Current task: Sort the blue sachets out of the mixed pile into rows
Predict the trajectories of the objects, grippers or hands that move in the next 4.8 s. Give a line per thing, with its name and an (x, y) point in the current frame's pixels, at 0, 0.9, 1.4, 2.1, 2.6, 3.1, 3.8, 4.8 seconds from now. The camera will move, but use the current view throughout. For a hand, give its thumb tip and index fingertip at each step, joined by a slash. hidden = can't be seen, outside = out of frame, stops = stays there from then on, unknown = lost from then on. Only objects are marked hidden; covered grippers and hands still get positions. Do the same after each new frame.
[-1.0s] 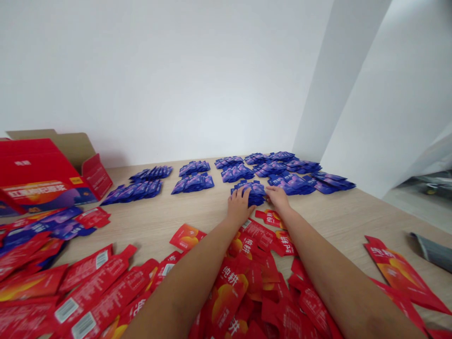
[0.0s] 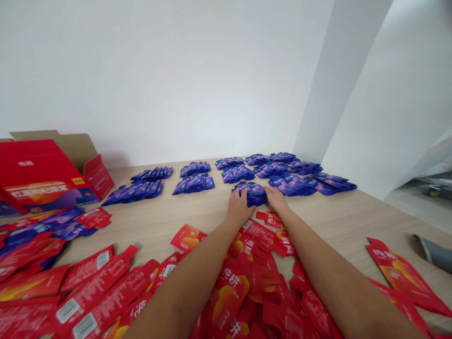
right hand: (266, 191)/(259, 189) (259, 194)/(252, 188) (261, 195)/(253, 188) (265, 197)/(258, 191) (265, 202)/(256, 193) (260, 206)/(254, 192) (265, 204)/(254, 191) (265, 201)/(254, 191)

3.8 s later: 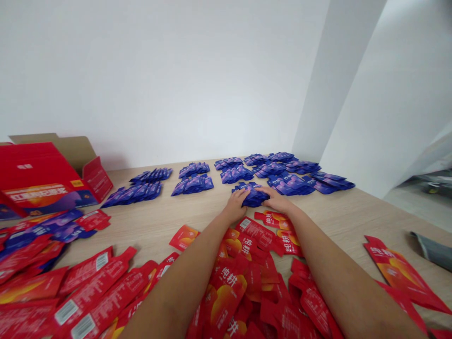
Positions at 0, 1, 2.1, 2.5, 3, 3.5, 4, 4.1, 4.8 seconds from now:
left hand: (245, 207)/(250, 192) (249, 207)/(253, 194) (252, 204)/(247, 190) (252, 207)/(244, 189) (252, 208)/(244, 188) (251, 208)/(240, 187) stops
right hand: (263, 204)/(253, 191) (264, 201)/(253, 191) (265, 196)/(257, 193) (265, 195)/(257, 190) (278, 182)/(275, 179) (271, 183)/(264, 181) (258, 192)/(252, 190) (258, 192)/(252, 190) (260, 189)/(253, 188)

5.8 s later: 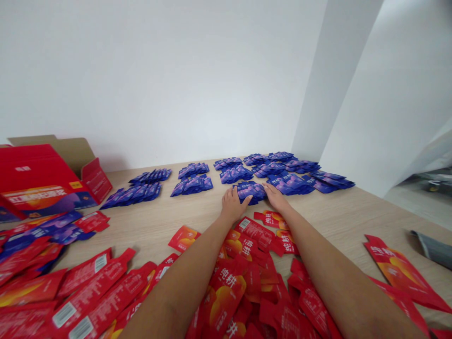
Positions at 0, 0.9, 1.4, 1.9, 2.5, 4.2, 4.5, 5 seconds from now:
left hand: (249, 197)/(236, 187) (209, 186)/(205, 184) unknown
right hand: (264, 185)/(260, 184) (271, 185)/(267, 190) (246, 202)/(247, 211) unknown

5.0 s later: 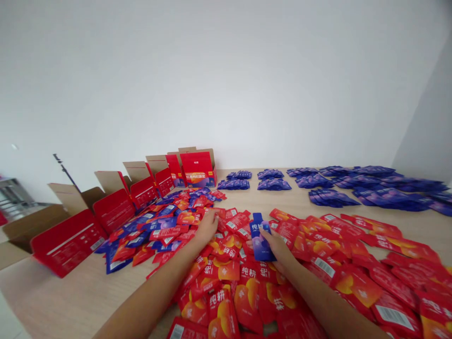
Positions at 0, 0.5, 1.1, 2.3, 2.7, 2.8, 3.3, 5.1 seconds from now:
bunch of blue sachets: (261, 239) (260, 237) (263, 236) (264, 256) (305, 264) (303, 266) (307, 275) (301, 275)
blue sachet: hidden hidden (212, 206) (253, 235) hidden hidden hidden hidden
blue sachet: hidden hidden hidden hidden (171, 224) (171, 222) (223, 218) hidden
left hand: (216, 216)/(220, 212) (225, 212)/(222, 209) (215, 210)/(215, 200) (240, 217)/(245, 218) (169, 227)/(175, 215) (164, 230)/(172, 217) (210, 220)/(223, 213) (202, 208)/(206, 204)
right hand: (255, 226)/(258, 230) (261, 226)/(258, 230) (262, 224)/(260, 231) (254, 231)/(251, 232) (297, 253)/(291, 246) (296, 257)/(293, 240) (293, 260)/(293, 252) (297, 260)/(297, 254)

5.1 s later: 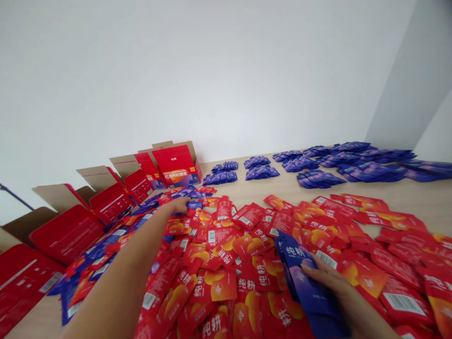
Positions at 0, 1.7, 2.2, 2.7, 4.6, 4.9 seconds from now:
blue sachet: (194, 204) (233, 288) (260, 274) (300, 264) hidden hidden
blue sachet: hidden hidden hidden hidden (217, 216) (288, 224)
left hand: (187, 212)/(191, 206) (244, 286)/(245, 271) (239, 259)/(248, 264) (278, 261)/(294, 263) (216, 201)/(213, 202) (285, 222)/(272, 221)
right hand: (300, 264)/(296, 251) (299, 268)/(303, 274) (300, 261)/(299, 266) (304, 257)/(300, 269) (302, 260)/(301, 272) unknown

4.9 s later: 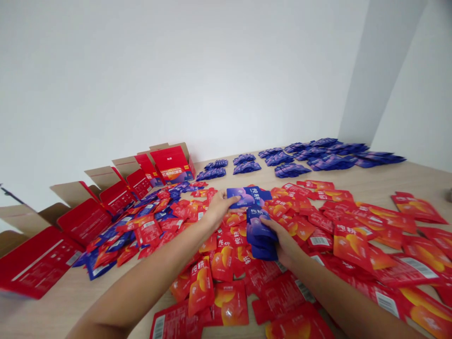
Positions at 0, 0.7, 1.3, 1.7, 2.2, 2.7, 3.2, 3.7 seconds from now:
bunch of blue sachets: (261, 235) (261, 234) (269, 224) (270, 223) (268, 224) (268, 226) (267, 229) (270, 231)
blue sachet: (247, 197) (258, 216) hidden hidden hidden hidden hidden hidden
blue sachet: hidden hidden hidden hidden hidden hidden (167, 212) (172, 204)
left hand: (244, 195)/(238, 197) (251, 218)/(242, 233) (268, 246)/(258, 225) (266, 248)/(260, 219) (265, 251)/(269, 222) (248, 234)/(249, 213) (168, 214)/(170, 214) (170, 216)/(172, 205)

